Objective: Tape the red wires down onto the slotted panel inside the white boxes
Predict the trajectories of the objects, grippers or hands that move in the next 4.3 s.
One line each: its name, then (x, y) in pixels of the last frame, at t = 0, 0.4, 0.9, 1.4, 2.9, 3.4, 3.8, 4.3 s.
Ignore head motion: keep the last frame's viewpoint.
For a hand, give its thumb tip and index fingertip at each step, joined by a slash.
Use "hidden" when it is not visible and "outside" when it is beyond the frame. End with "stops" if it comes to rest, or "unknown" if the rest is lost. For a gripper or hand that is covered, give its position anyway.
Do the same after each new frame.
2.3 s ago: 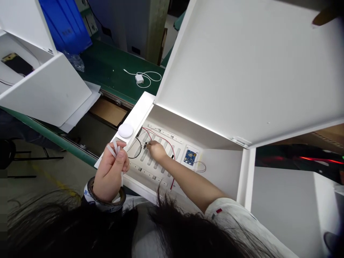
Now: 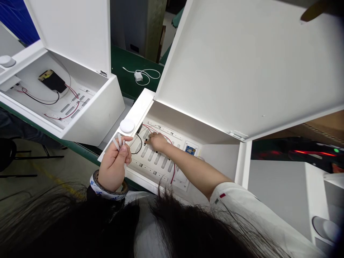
bunch of white tape strips: (119, 142) (118, 142) (120, 142) (121, 142) (122, 145) (122, 144) (124, 155) (108, 144)
white tape strip: hidden hidden hidden hidden hidden hidden (136, 150) (156, 138)
left hand: (129, 144)/(132, 139) (130, 144)/(132, 139) (129, 145)/(132, 140) (129, 144)/(134, 141) (132, 147)/(136, 139) (131, 147)/(134, 142) (133, 154)/(136, 154) (119, 143)/(125, 139)
right hand: (151, 143)/(146, 142) (149, 141)/(142, 139) (153, 145)/(149, 143) (153, 143)/(146, 141) (145, 141)/(142, 140) (155, 146)/(151, 144) (139, 148)/(136, 147) (158, 142)/(155, 142)

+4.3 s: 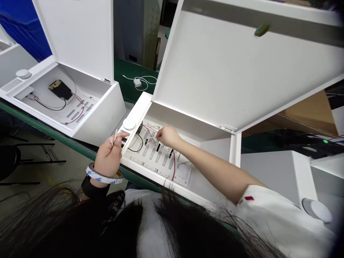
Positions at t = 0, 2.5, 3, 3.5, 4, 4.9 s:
bunch of white tape strips: (114, 138) hidden hidden (128, 140) stops
white tape strip: (156, 136) (149, 142) hidden hidden hidden hidden
right hand: (158, 140)/(155, 140) (150, 147)/(151, 148) (148, 144)/(145, 144) (145, 146)/(145, 146) (145, 142)/(145, 142) (145, 144)/(150, 143)

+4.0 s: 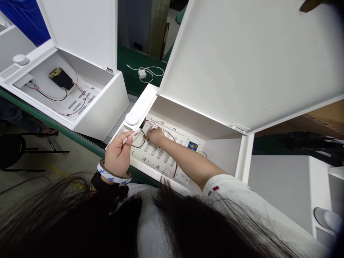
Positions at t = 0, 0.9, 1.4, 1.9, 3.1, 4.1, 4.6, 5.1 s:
bunch of white tape strips: (130, 135) (130, 135) (129, 135) (122, 138) hidden (133, 133) (133, 132) (136, 132)
right hand: (148, 137)/(147, 137) (148, 139)/(153, 138) (150, 138)/(145, 138) (160, 143)/(159, 144) (169, 148)/(165, 146) (164, 145)/(161, 145) (168, 147)/(169, 146) (166, 144)/(157, 141)

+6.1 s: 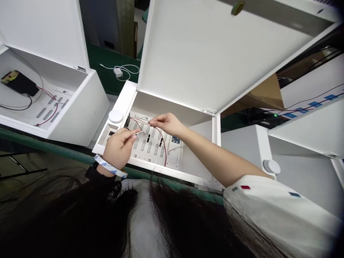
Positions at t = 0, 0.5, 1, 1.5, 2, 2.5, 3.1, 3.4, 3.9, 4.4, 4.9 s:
bunch of white tape strips: (137, 133) (132, 133) (128, 133) (124, 134) (125, 134) (126, 134) (126, 134) (126, 134) (125, 134) stops
white tape strip: (145, 123) (141, 138) (150, 139) hidden hidden hidden hidden hidden hidden hidden hidden
left hand: (136, 135)/(141, 128) (136, 139)/(137, 125) (123, 145)/(127, 130) (129, 136)/(125, 125) (129, 137)/(128, 126) (129, 136)/(129, 127) (130, 135)/(130, 127) (129, 136)/(130, 128) (127, 138)/(129, 128) (129, 136)/(129, 129) (130, 133)/(130, 131)
right hand: (150, 123)/(148, 125) (146, 139)/(147, 138) (151, 140)/(148, 141) (151, 141)/(150, 142) (149, 145)/(148, 141) (151, 141)/(153, 142) (153, 141)/(151, 143) (145, 139)/(147, 140) (152, 141)/(156, 142) (155, 142)/(148, 140) (161, 145)/(155, 143)

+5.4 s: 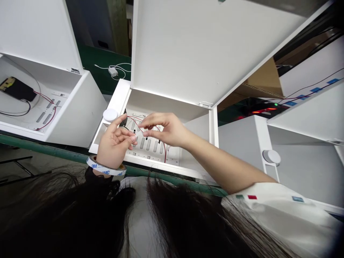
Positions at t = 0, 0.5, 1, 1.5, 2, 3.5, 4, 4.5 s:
bunch of white tape strips: (138, 134) (147, 136) (154, 128) (159, 132) hidden hidden hidden hidden
left hand: (137, 136)/(127, 114) (145, 135)/(141, 124) (132, 137)/(128, 124) (130, 137)/(127, 124) stops
right hand: (142, 133)/(138, 127) (152, 136)/(150, 139) (157, 131)/(155, 131) (164, 134)/(162, 135) unknown

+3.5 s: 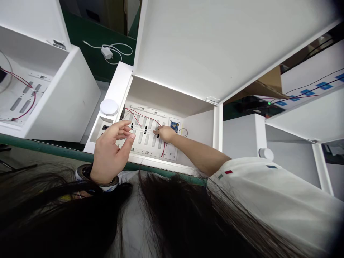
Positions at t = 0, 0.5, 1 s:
right hand: (162, 134)/(154, 133) (164, 139)/(165, 140) (164, 135)/(162, 135)

